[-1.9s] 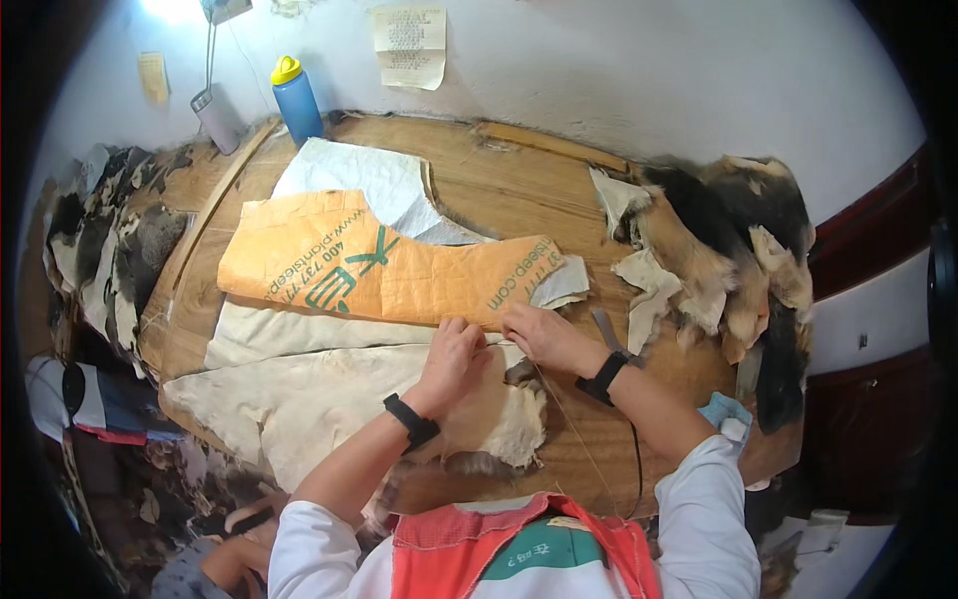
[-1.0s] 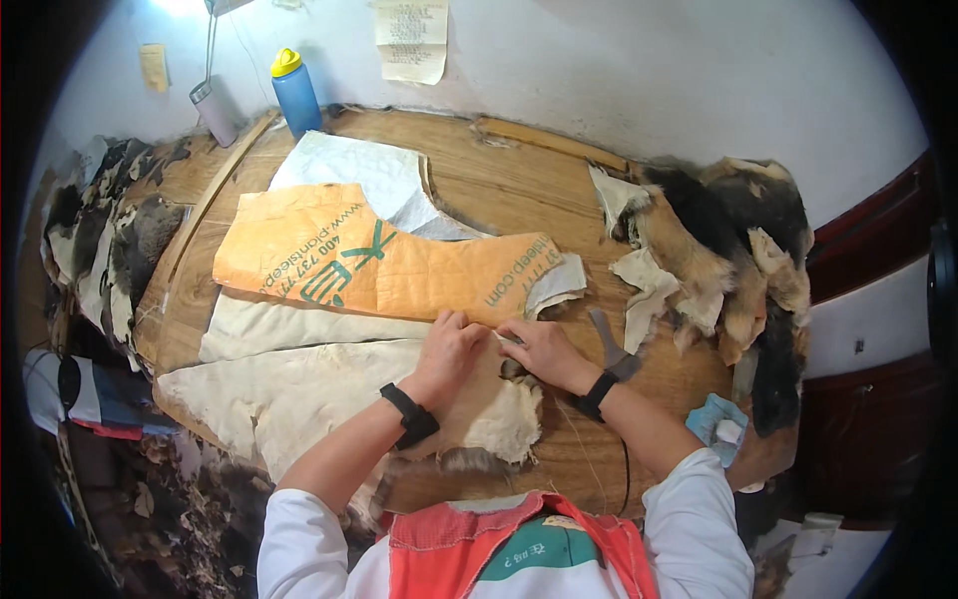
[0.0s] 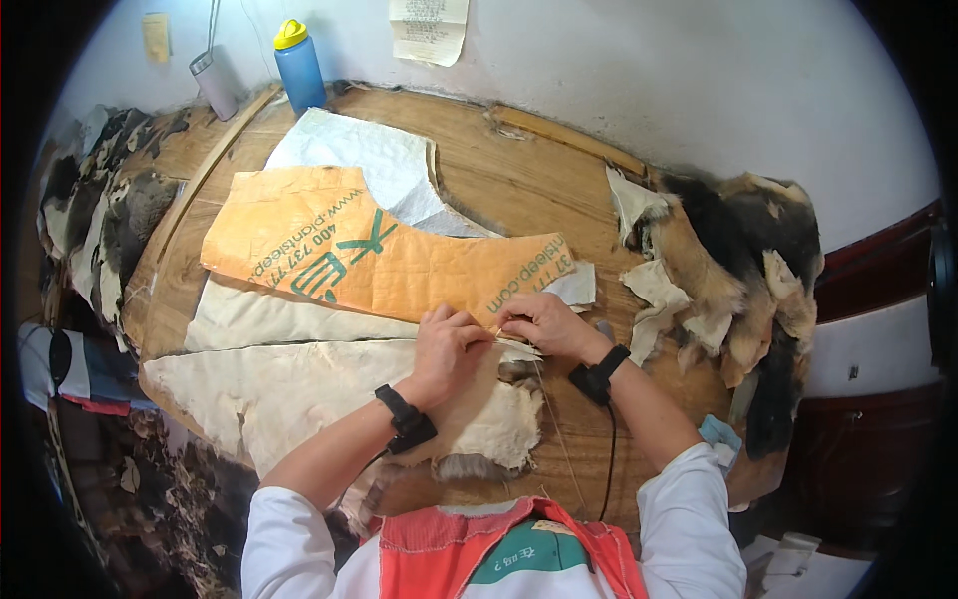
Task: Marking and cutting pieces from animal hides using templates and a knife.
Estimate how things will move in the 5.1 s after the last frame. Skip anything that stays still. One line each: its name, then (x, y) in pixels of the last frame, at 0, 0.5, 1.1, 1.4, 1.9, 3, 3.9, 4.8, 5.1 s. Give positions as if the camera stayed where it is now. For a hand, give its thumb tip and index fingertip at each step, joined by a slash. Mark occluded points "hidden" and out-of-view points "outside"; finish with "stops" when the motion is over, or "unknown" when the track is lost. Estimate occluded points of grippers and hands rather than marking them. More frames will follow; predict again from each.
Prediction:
needle with white thread: (501, 332) (500, 335) (495, 335) (506, 365) (490, 339) (627, 433) (575, 426) (542, 448) (544, 464)
left hand: (485, 347)/(489, 342) (484, 345)/(487, 341) (485, 342)/(487, 339) (486, 342)/(489, 340) (478, 336)/(480, 330) (473, 331)/(476, 323) (480, 332)/(480, 326) (487, 347)/(490, 339) (490, 354)/(493, 341)
right hand: (506, 327)/(505, 322) (499, 344)/(504, 314) (505, 348)/(504, 344) (516, 388)/(509, 383) (492, 345)/(496, 341) (777, 521)/(779, 519) (593, 442)/(594, 448) (540, 453)/(553, 460) (571, 474)/(584, 464)

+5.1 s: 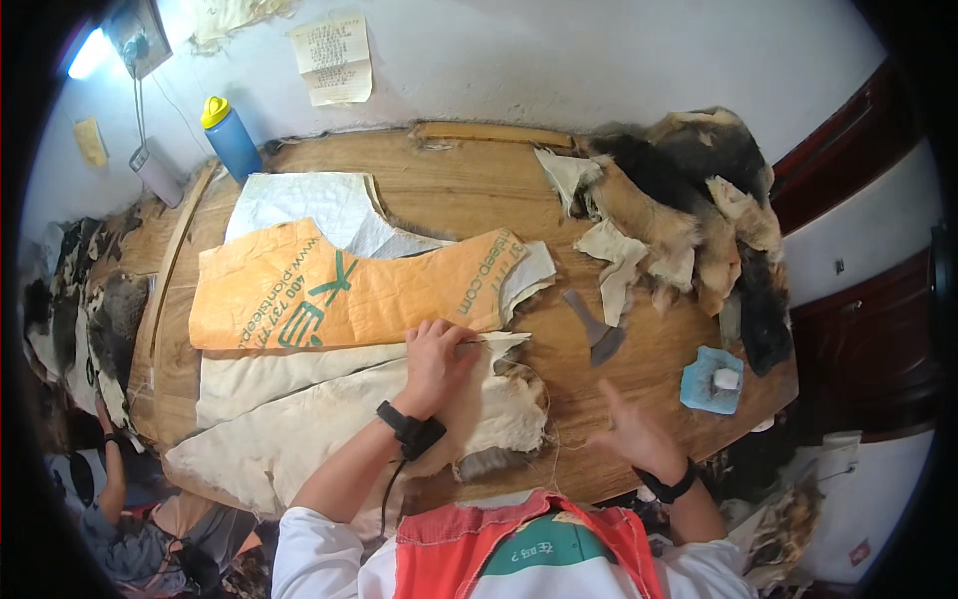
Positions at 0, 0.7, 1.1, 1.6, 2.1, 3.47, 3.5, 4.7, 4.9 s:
needle with white thread: (555, 437) (497, 407) (486, 438) (493, 482) (602, 393) (527, 405) (525, 414) (483, 359) (482, 357)
left hand: (474, 352)/(473, 339) (469, 351)/(466, 341) (466, 349)/(464, 342) (465, 348)/(463, 341) (461, 346)/(462, 342) (457, 347)/(462, 341) (455, 347)/(462, 340) (467, 369)/(479, 363) (456, 343)/(465, 339)
right hand: (583, 439)/(593, 426) (497, 416)/(503, 411) (496, 468)/(501, 465) (514, 516)/(522, 500) (634, 378)/(644, 359) (539, 416)/(547, 413) (531, 422)/(539, 423) (496, 351)/(491, 359) (487, 365)/(490, 371)

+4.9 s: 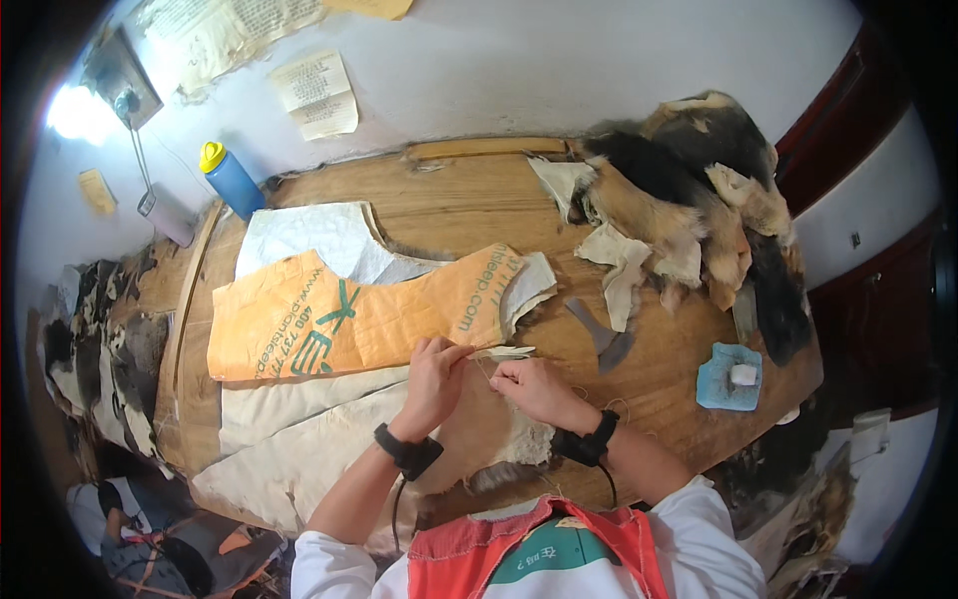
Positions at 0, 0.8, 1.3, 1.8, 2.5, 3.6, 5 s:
needle with white thread: (489, 373) (491, 376) (523, 396) (586, 398) hidden (491, 369) (284, 425)
large cream hide piece: (355, 440) (356, 444) (360, 445) (357, 455) (363, 455) (348, 468) (322, 466)
left hand: (463, 361)/(471, 356) (476, 359)/(478, 356) (486, 367)/(490, 369) (512, 417)/(503, 372) (440, 379)/(428, 382) (256, 450)/(253, 455) (280, 434)/(271, 431)
right hand: (494, 381)/(499, 386) (493, 386)/(503, 387) (534, 406)/(547, 409) (581, 328)/(591, 319) (471, 372)/(464, 366) (480, 378)/(484, 350) (287, 426)/(291, 421)

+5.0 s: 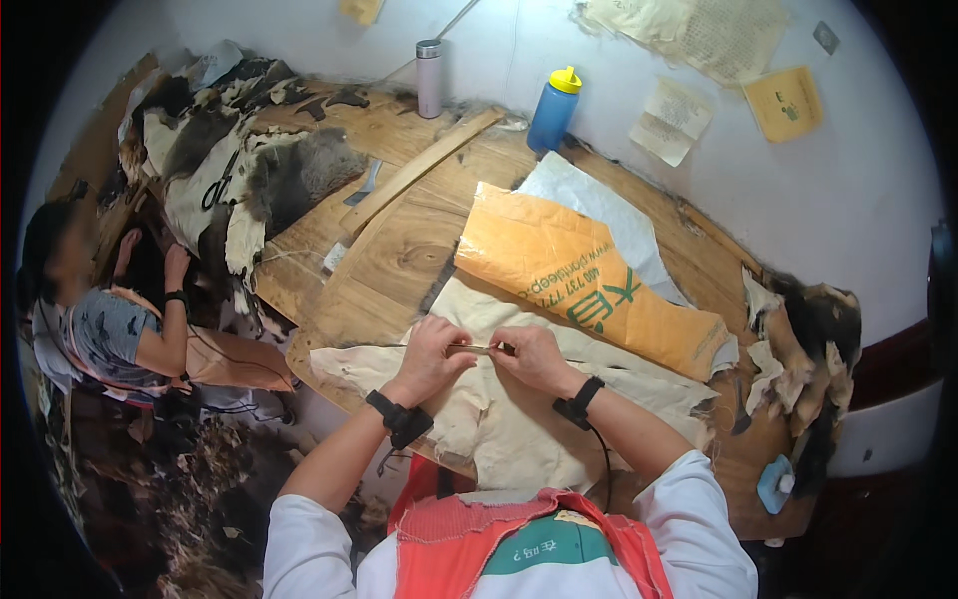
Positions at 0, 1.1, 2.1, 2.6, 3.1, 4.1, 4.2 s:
needle with white thread: (488, 349) (474, 351) (605, 380) (493, 400) (483, 383) (464, 455) (460, 458)
right hand: (492, 353)/(498, 349) (477, 355)/(483, 336) (671, 400)/(674, 400) (510, 422)/(513, 418) (495, 399)/(504, 399) (467, 508)/(470, 505) (466, 516)/(470, 510)

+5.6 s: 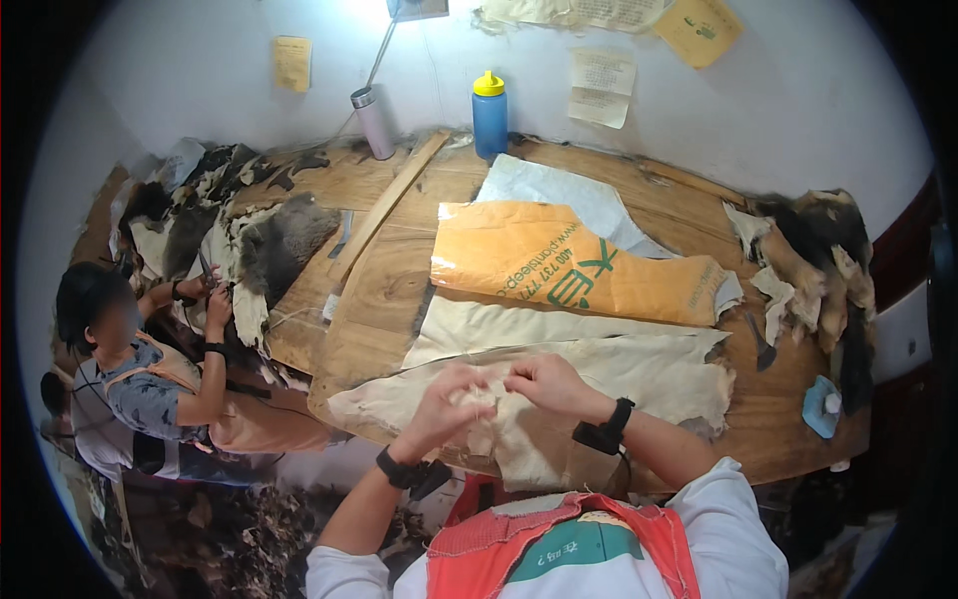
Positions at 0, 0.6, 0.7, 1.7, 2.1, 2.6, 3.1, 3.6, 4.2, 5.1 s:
orange and white vest template: (569, 270) (569, 270) (569, 270) (569, 270) (569, 270) (569, 270) (569, 270) (566, 270) (599, 273) (584, 306)
needle with white thread: (494, 385) (501, 386) (504, 388) (643, 439) (823, 457) (820, 443) stops
large cream hide piece: (536, 416) (536, 416) (523, 418) (560, 400) (614, 429) stops
left hand: (482, 393)/(489, 377) (497, 409)/(500, 397) (469, 360)/(465, 352) (452, 362)/(453, 350) (459, 394)/(448, 346) (450, 388)/(439, 348) (482, 396)/(446, 349) (498, 407)/(448, 356) (609, 417)/(603, 371) (445, 379)/(413, 345)
right hand: (509, 382)/(515, 387) (510, 379)/(513, 383) (518, 397)/(527, 399) (672, 432)/(674, 432) (871, 430)/(872, 430) (829, 399)/(829, 402) (716, 392)/(721, 345) (683, 283)/(686, 249) (696, 387)/(695, 384) (693, 418)/(690, 410)

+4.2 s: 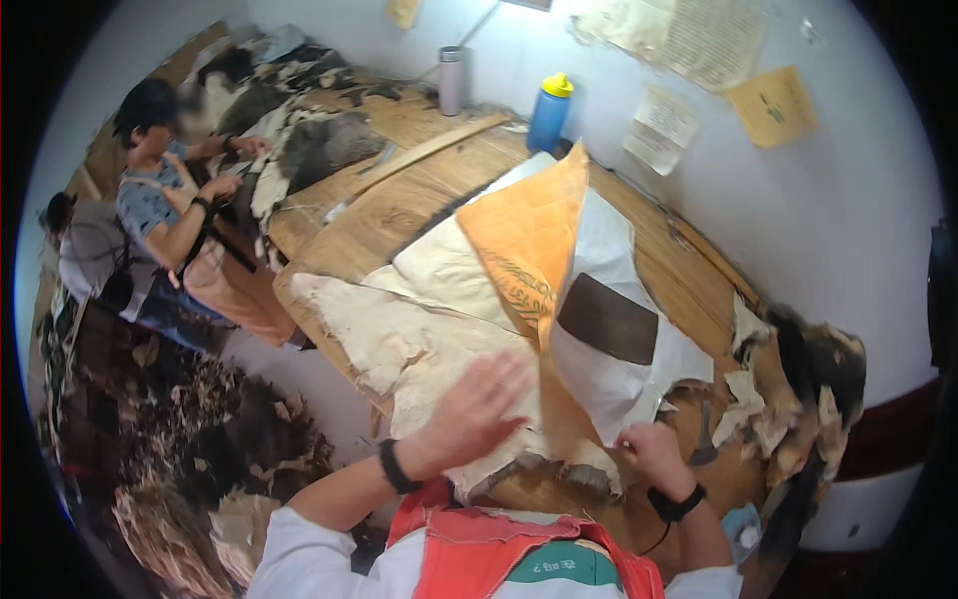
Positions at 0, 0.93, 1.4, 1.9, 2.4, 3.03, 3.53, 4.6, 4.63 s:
orange and white vest template: (576, 292) (549, 315) (561, 331) stops
wide-bladed metal knife: (705, 434) (705, 434) (705, 434) (707, 410) (717, 429) (698, 416) (664, 387) (659, 397) (658, 396)
left hand: (515, 421)/(524, 370) (399, 321)/(387, 279) (383, 314)/(374, 273) (388, 321)/(381, 284) (659, 451)/(659, 426) (664, 430)/(648, 453) (643, 400)/(638, 400) stops
right hand: (620, 446)/(621, 442) (602, 472)/(603, 464) (651, 410)/(659, 413) (690, 412)/(696, 406) (687, 414)/(681, 413) (670, 388)/(659, 398) (644, 406)/(647, 403) (647, 409)/(651, 411) (641, 411)/(645, 412)

